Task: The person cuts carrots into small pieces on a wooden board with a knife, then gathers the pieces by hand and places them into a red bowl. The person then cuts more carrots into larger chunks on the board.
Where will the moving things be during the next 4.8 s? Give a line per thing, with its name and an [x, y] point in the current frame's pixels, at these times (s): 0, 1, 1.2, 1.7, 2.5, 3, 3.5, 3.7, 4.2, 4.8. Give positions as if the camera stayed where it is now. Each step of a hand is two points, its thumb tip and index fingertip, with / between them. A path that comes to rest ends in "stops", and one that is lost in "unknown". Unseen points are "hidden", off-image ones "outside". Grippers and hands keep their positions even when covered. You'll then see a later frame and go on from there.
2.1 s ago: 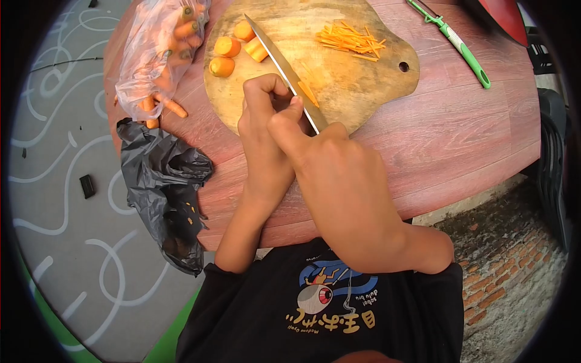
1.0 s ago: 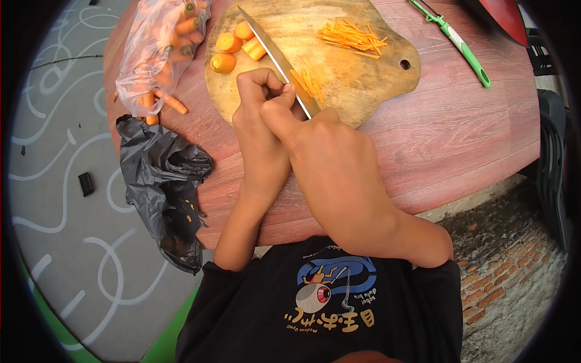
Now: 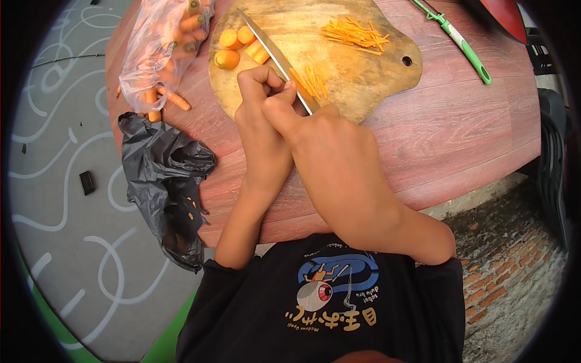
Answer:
large steel kitchen knife: [293, 79] [293, 84] [289, 79] [346, 54] [400, 32] [418, 29] [400, 32] [403, 34] [391, 39] [385, 61]
small bunch of thin carrot slices: [310, 82] [309, 84] [307, 83] [305, 84] [342, 44] hidden hidden hidden hidden hidden
left hand: [293, 84]/[275, 85] [292, 87]/[271, 83] [295, 86]/[271, 83] [293, 92]/[270, 81] [336, 65]/[330, 13] [311, 74]/[313, 31] [304, 78]/[312, 32] [300, 73]/[307, 27] [298, 82]/[323, 28] [266, 136]/[290, 110]
right hand: [304, 133]/[291, 114] [300, 135]/[288, 103] [297, 128]/[288, 102] [354, 80]/[350, 29] [414, 83]/[422, 27] [431, 78]/[441, 26] [426, 80]/[430, 42] [429, 79]/[438, 53] [426, 82]/[432, 62] [436, 86]/[435, 71]

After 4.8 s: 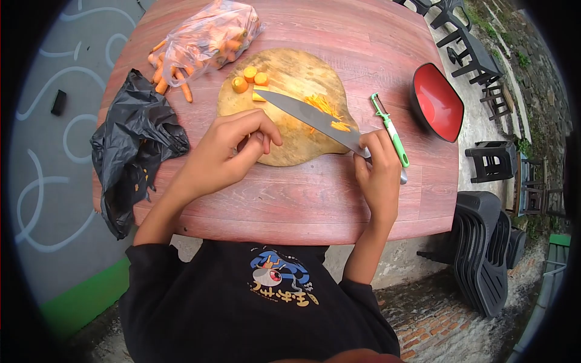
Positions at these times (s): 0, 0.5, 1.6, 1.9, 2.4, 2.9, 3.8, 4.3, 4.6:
large steel kitchen knife: [334, 130] [330, 143] [328, 147] [326, 148] [325, 148] [324, 150] [344, 189] [391, 182] [355, 171]
pile of julienned carrot strips: [320, 105] hidden [329, 119] [332, 113] [328, 118] [328, 120] [324, 120] stops
left hand: [254, 138]/[274, 130] [330, 144]/[340, 123] [327, 117]/[329, 111] [317, 141]/[315, 134] [324, 116]/[326, 106] [325, 120]/[331, 113] [324, 106]/[336, 103] [328, 90]/[334, 86] [326, 68]/[336, 68]
right hand: [361, 153]/[362, 143] [349, 156]/[349, 148] [350, 158]/[350, 153] [351, 157]/[351, 154] [350, 157]/[351, 155] [347, 161]/[349, 155] [371, 202]/[375, 196] [389, 193]/[395, 177] [354, 178]/[369, 156]

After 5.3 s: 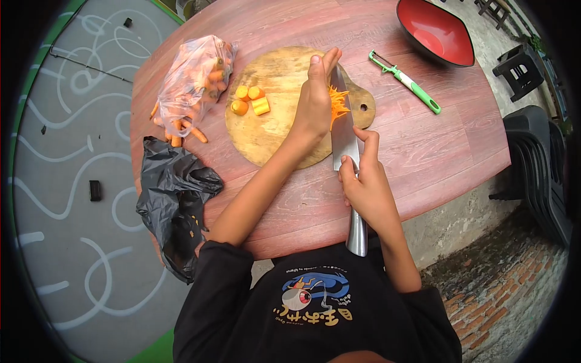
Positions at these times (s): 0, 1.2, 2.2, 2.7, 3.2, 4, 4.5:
large steel kitchen knife: [345, 150] [447, 74] [474, 77] [458, 74] [465, 71] [449, 88] [469, 106]
pile of julienned carrot strips: [336, 103] hidden [426, 34] stops
left hand: [312, 56]/[334, 50] [454, 24]/[438, 26] outside outside outside outside [435, 2]/outside
right hand: [346, 160]/[354, 134] [439, 69]/[454, 59] [468, 81]/[479, 68] [454, 83]/[467, 65] [454, 82]/[470, 65] [441, 98]/[459, 84] [463, 109]/[477, 95]

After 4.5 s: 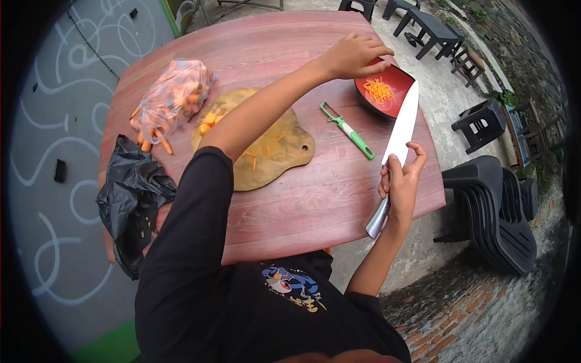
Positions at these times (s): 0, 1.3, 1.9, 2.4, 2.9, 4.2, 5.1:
large steel kitchen knife: [396, 152] [310, 165] [298, 171] [282, 182] [319, 157] [414, 136] [311, 132]
left hand: [386, 65]/[389, 53] [253, 171]/[261, 137] [261, 166]/[261, 132] [265, 164]/[262, 136] [302, 133]/[302, 104] [386, 79]/[382, 49] [203, 118]/[203, 113]
right hand: [389, 155]/[406, 143] [308, 170]/[316, 150] [295, 176]/[302, 153] [280, 187]/[287, 164] [314, 163]/[326, 138] [413, 134]/[420, 123] [311, 128]/[310, 111]

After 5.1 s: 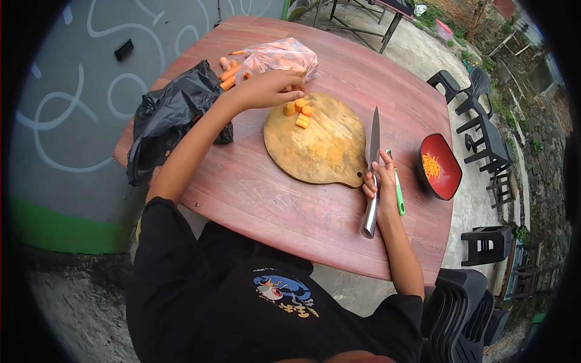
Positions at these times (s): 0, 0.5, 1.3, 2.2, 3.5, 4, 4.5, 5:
large steel kitchen knife: [373, 165] [370, 163] [368, 164] [363, 165] [320, 153] [320, 156] [320, 153] [320, 150]
trimmed carrot chunk: [302, 121] [304, 120] [314, 140] [316, 150] [316, 154] stops
left hand: [304, 97]/[303, 94] [302, 128]/[300, 113] [316, 145]/[319, 134] [316, 153]/[317, 144] [317, 156]/[315, 148] [312, 155]/[314, 150] [312, 157]/[316, 148] [312, 157]/[317, 145]
right hand: [377, 161]/[381, 149] [370, 164]/[375, 151] [369, 166]/[373, 152] [356, 166]/[358, 161] [319, 184]/[319, 146] [318, 177]/[316, 151] [318, 174]/[315, 149] [312, 171]/[317, 146]

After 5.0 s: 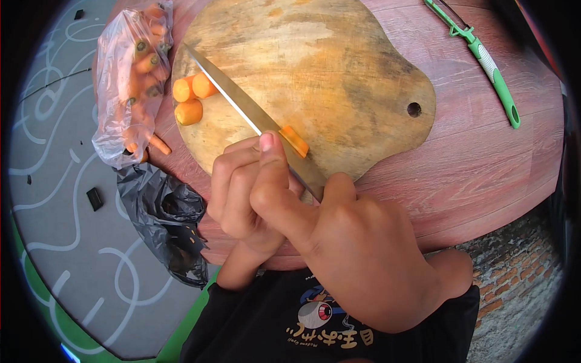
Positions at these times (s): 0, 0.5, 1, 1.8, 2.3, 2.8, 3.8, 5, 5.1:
large steel kitchen knife: [285, 150] [289, 143] [279, 151] [272, 154] [282, 137] [286, 110] [274, 162] [272, 140] [275, 135]
trimmed carrot chunk: [287, 142] [289, 140] [283, 145] [276, 148] [285, 134] [281, 141] [278, 155] [275, 135] [277, 129]
left hand: [290, 156]/[273, 140] [288, 158]/[269, 135] [290, 156]/[269, 137] [289, 155]/[261, 138] [287, 156]/[262, 123] [278, 159]/[271, 146] [285, 165]/[274, 159] [283, 150]/[271, 145] [285, 153]/[271, 145]
right hand: [307, 210]/[267, 163] [302, 201]/[264, 149] [302, 203]/[264, 147] [286, 206]/[250, 157] [298, 191]/[262, 140] [315, 189]/[284, 119] [297, 215]/[276, 187] [291, 194]/[271, 173] [293, 188]/[273, 168]

